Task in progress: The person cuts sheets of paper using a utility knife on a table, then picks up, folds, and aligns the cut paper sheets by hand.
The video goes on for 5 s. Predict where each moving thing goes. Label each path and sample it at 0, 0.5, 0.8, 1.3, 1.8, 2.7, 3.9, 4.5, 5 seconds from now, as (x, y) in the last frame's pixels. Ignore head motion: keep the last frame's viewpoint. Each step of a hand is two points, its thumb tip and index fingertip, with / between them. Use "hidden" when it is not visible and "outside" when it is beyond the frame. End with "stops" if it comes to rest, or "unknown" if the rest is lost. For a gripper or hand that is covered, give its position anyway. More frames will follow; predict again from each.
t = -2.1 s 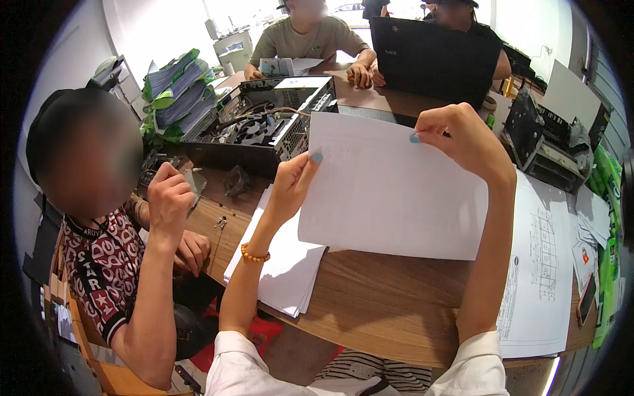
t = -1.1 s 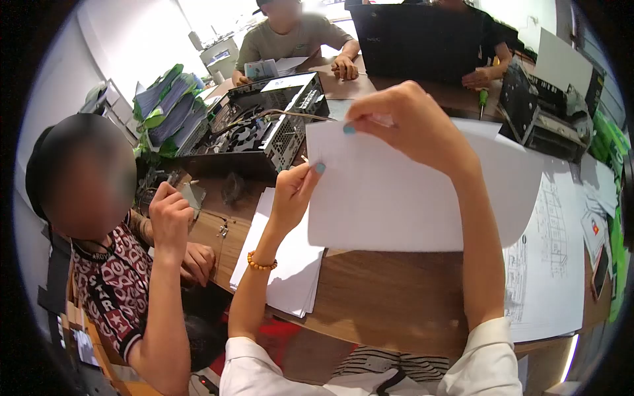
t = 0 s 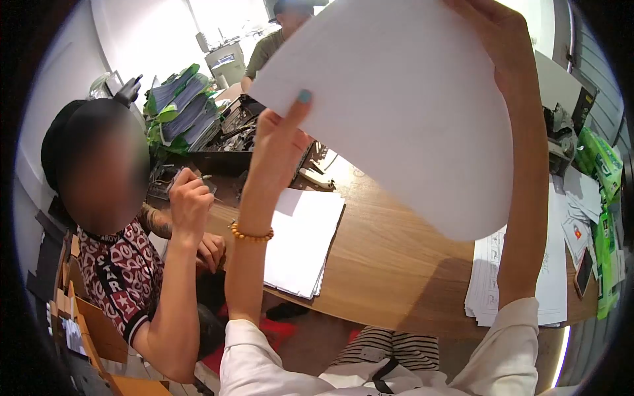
large white paper sheets: (406, 104) (431, 139) (450, 131) (442, 129) (439, 161) (405, 135) (438, 165) (463, 234) (473, 249)
left hand: (296, 89)/(309, 97) (275, 110)/(326, 110) (283, 95)/(317, 75) (354, 135)/(364, 144) (342, 143)/(353, 140) (339, 147)/(350, 149) (387, 184)/(388, 184) (404, 222)/(395, 228) (404, 218)/(383, 226)
right hand: outside (491, 27)/(486, 22) (515, 28)/(510, 21) (498, 31)/(492, 23) (491, 50)/(482, 44) (465, 120)/(455, 118) (489, 137)/(501, 109) (441, 206)/(461, 194) (454, 215)/(483, 202)

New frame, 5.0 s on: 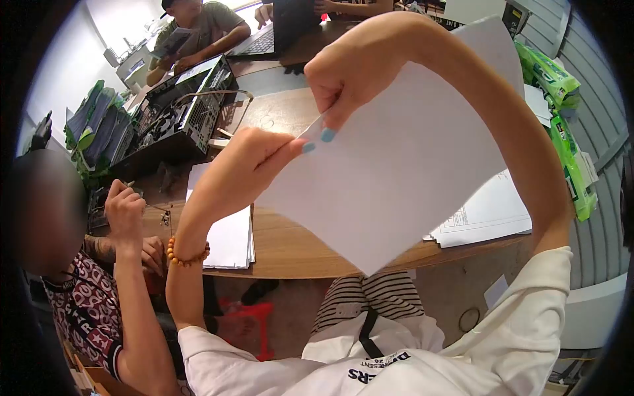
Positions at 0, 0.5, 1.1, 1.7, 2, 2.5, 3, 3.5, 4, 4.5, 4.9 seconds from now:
large white paper sheets: (396, 158) (356, 199) (331, 207) (331, 203) (330, 203) (327, 207) (324, 210) (293, 202) (300, 198) (307, 200) (312, 201)
left hand: (296, 145)/(281, 162) (251, 167)/(241, 192) (255, 234)/(271, 238) (306, 265)/(307, 258) (299, 246)/(268, 226) (300, 236)/(255, 204) (290, 229)/(256, 203) (256, 202)/(258, 194) (262, 197)/(262, 187) (270, 194)/(269, 188) (274, 194)/(274, 187)
right hand: (359, 126)/(392, 104) (439, 94)/(449, 106) (391, 219)/(370, 196) (393, 194)/(395, 190) (387, 187)/(395, 185) (390, 183)/(393, 168) (287, 203)/(285, 189) (269, 182)/(271, 173) (283, 182)/(281, 168) (284, 179)/(289, 169) (289, 179)/(293, 168)

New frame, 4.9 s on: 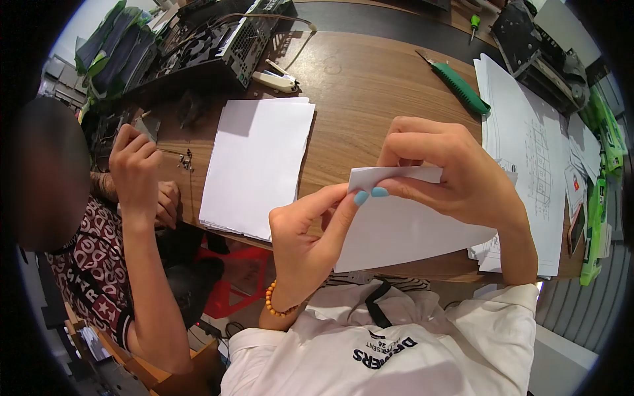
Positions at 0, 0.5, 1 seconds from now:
large white paper sheets: (408, 224) (420, 227) (439, 179)
left hand: (359, 196)/(359, 184) (358, 189)/(357, 174) (353, 203)/(354, 196)
right hand: (386, 185)/(395, 172) (373, 174)/(381, 162) (393, 76)/(407, 79)

